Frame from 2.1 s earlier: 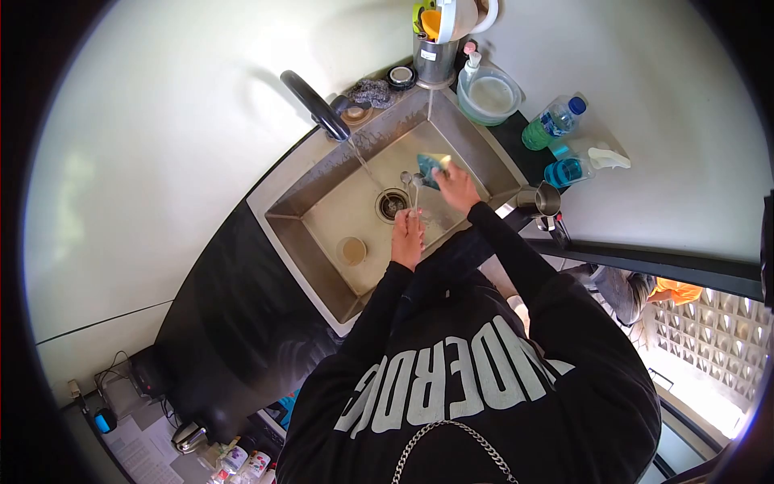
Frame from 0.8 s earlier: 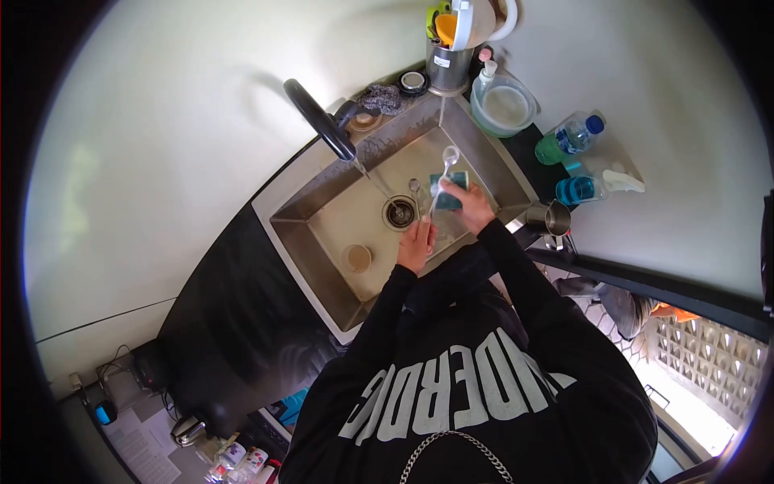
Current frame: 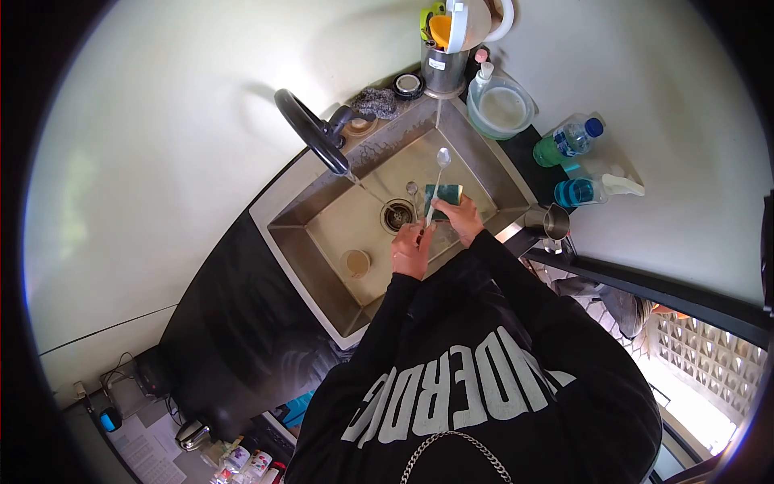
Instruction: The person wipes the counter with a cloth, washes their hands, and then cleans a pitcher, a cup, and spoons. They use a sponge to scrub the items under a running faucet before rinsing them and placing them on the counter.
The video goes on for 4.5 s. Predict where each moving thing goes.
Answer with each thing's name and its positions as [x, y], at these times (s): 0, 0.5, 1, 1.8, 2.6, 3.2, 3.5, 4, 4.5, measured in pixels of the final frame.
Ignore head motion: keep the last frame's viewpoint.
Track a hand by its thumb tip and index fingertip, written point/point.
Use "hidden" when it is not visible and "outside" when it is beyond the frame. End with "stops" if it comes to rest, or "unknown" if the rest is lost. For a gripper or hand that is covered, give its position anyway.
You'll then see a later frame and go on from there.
long metal spoon: [435, 190] [437, 214] [434, 226] [434, 206] stops
yellow and green sponge: [443, 201] [457, 191] [445, 199] [510, 103] [501, 107] stops
clear plastic cup: [356, 263] [356, 263] [356, 263] [356, 263] [356, 261] [373, 231] [379, 225] [383, 220] [385, 232]
left hand: [430, 228]/[424, 223] [431, 246]/[429, 258] [433, 251]/[438, 260] [427, 234]/[426, 241] [372, 273]/[340, 250] [391, 246]/[376, 227] [395, 238]/[376, 213] [388, 231]/[379, 208] [393, 224]/[365, 216]
right hand: [434, 200]/[435, 198] [452, 185]/[447, 184] [450, 214]/[443, 194] [509, 115]/[515, 92] [413, 196]/[412, 170] [450, 223]/[449, 204] [462, 219]/[460, 200] [453, 215]/[447, 199] [432, 226]/[427, 212]

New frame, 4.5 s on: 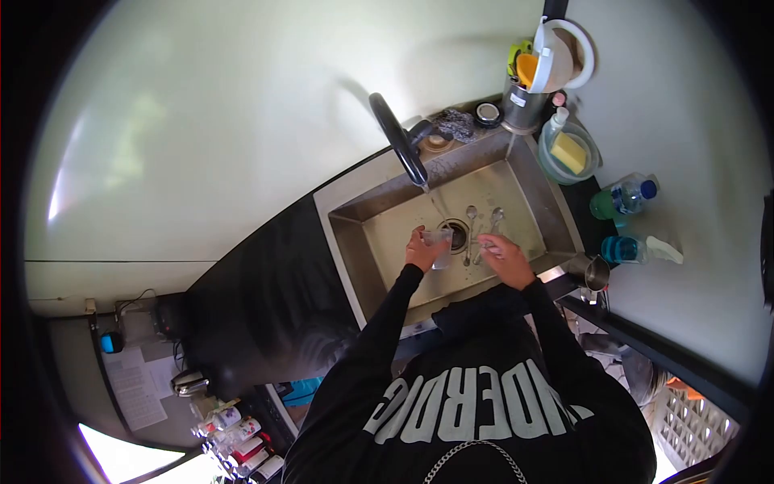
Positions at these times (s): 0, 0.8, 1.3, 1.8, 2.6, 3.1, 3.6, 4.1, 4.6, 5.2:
clear plastic cup: [438, 247] [449, 212] [458, 218] [442, 220] [441, 216] [445, 224] [449, 213] [440, 216] [452, 226] [457, 222]
left hand: [447, 242]/[422, 228] [439, 210]/[441, 209] [444, 211]/[436, 207] [473, 233]/[454, 236] [419, 202]/[438, 203] [430, 206]/[449, 207] [449, 222]/[439, 207] [421, 220]/[424, 210] [438, 223]/[435, 218] [458, 226]/[455, 223]
right hand: [484, 252]/[482, 237] [435, 230]/[444, 208] [451, 239]/[463, 203] [442, 240]/[446, 207] [433, 226]/[439, 201] [445, 204]/[444, 205] [459, 206]/[439, 211] [443, 202]/[434, 210] [450, 245]/[458, 207] [448, 241]/[463, 205]

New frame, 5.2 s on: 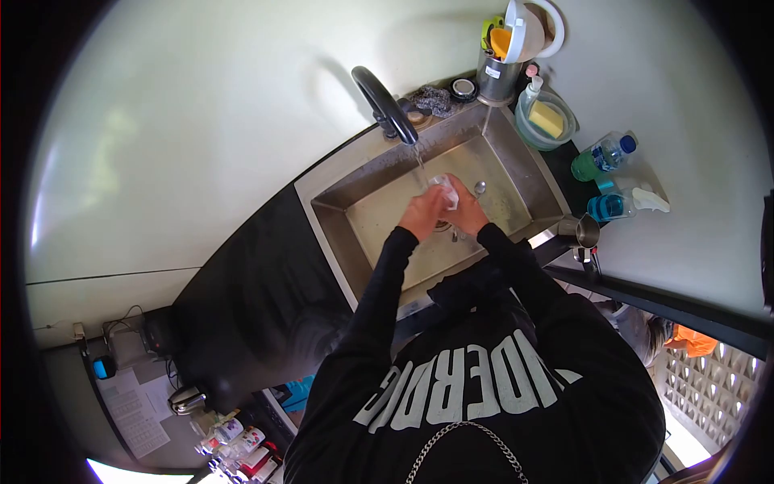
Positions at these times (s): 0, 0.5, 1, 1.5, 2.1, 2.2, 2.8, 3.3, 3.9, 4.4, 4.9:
yellow and green sponge: [547, 119] [547, 119] [547, 119] [543, 120] [503, 158] [478, 210] [444, 245] [430, 236] [431, 235] [413, 281] [399, 232]
clear plastic cup: [444, 194] [487, 150] [483, 193] [470, 203] [466, 211] [467, 218] [423, 247] [413, 244] [411, 244] [401, 274] [401, 241]
left hand: [446, 196]/[442, 195] [391, 225]/[381, 219] [410, 248]/[403, 240] [483, 219]/[457, 199] [473, 233]/[449, 198] [475, 236]/[453, 201] [438, 263]/[423, 226] [427, 256]/[405, 221] [424, 262]/[405, 224] [414, 304]/[432, 260] [429, 252]/[407, 223]
right hand: [436, 214]/[448, 177] [489, 168]/[500, 133] [487, 205]/[497, 178] [537, 133]/[545, 109] [508, 166]/[504, 153] [484, 211]/[480, 196] [440, 253]/[438, 250] [419, 245]/[418, 246] [424, 236]/[418, 237] [411, 281]/[403, 279] [407, 254]/[373, 245]

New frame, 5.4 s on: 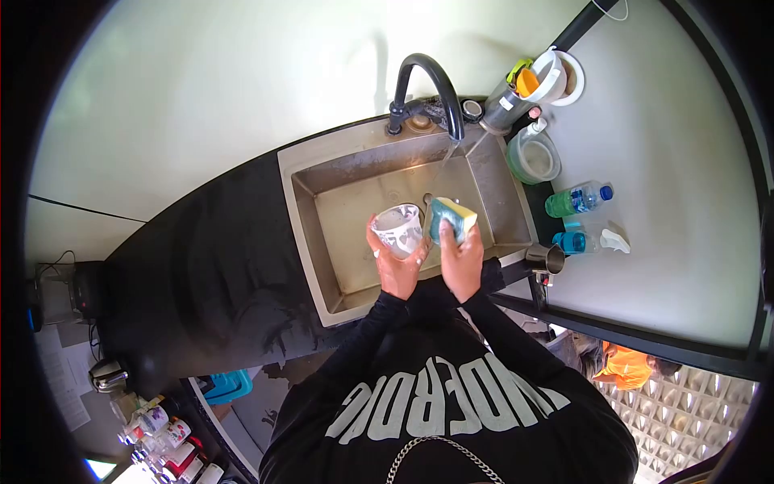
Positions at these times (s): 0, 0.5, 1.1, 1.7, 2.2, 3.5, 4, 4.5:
yellow and green sponge: [451, 221] [412, 236] [406, 245] [443, 247] [536, 154] stops
clear plastic cup: [398, 231] [431, 253] [405, 234] [418, 220] [416, 202] [437, 206] [417, 193] [423, 190]
left hand: [426, 243]/[376, 216] [435, 274]/[407, 200] [387, 236]/[411, 232] [436, 236]/[410, 211] [423, 214]/[422, 191] [421, 200]/[415, 199] [412, 179]/[410, 174] [440, 207]/[427, 201]
right hand: [444, 223]/[451, 212] [417, 250]/[413, 237] [405, 272]/[400, 246] [475, 236]/[455, 240] [538, 154]/[557, 152] [428, 228]/[439, 188] [402, 211]/[415, 176] [416, 202]/[429, 174]

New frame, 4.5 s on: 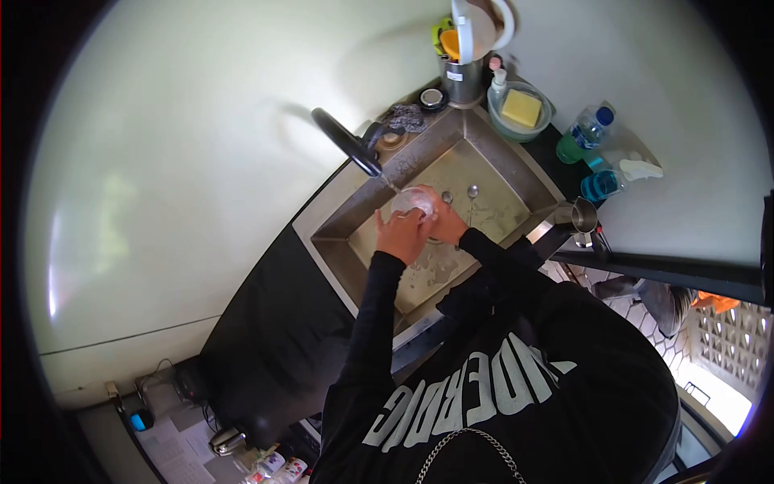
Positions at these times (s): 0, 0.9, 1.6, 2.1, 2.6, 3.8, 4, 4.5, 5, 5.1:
clear plastic cup: [414, 208] [411, 215] [424, 216] [419, 212] [436, 213] [405, 208] [405, 207] [403, 211] [429, 223] [435, 218]
left hand: [431, 219]/[421, 216] [389, 211]/[406, 200] [435, 219]/[418, 203] [420, 221]/[400, 207] [418, 220]/[423, 217] [434, 206]/[413, 198] [443, 224]/[414, 218] [442, 218]/[417, 206] [423, 223]/[411, 204] [419, 225]/[407, 207]
right hand: [413, 222]/[416, 188] [394, 218]/[394, 211] [433, 196]/[414, 208] [425, 192]/[416, 194] [428, 229]/[436, 189] [414, 221]/[407, 185] [418, 223]/[410, 186] [410, 226]/[406, 190] [422, 214]/[434, 211] [431, 203]/[430, 207]

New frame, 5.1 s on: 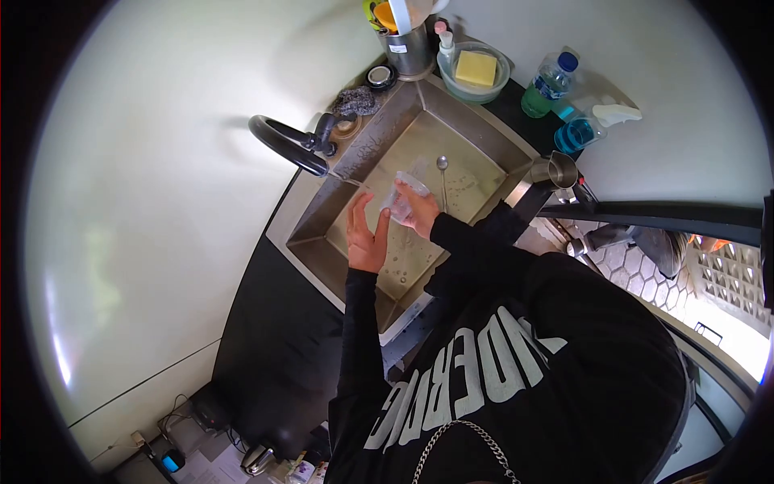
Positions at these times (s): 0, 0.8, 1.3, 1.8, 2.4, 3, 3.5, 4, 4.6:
long metal spoon: [420, 186] [420, 186] [420, 186] [413, 191] [403, 197] [395, 232] [387, 217] [394, 223] [404, 208]
clear plastic cup: [405, 198] [376, 198] [377, 191] [366, 188] [416, 194] [407, 148] [446, 164] [422, 129] [421, 131]
left hand: [387, 211]/[371, 195] [360, 203]/[357, 196] [350, 202]/[347, 197] [427, 195]/[418, 196] [408, 201]/[414, 198] [398, 220]/[403, 213] [386, 185]/[380, 178] [390, 187]/[392, 186] [390, 176]/[395, 177]
right hand: [397, 184]/[399, 188] [375, 223]/[379, 176] [382, 216]/[376, 168] [378, 217]/[362, 164] [431, 207]/[398, 184] [406, 166]/[412, 124] [437, 187]/[458, 143] [422, 150]/[429, 110] [439, 168]/[448, 153]

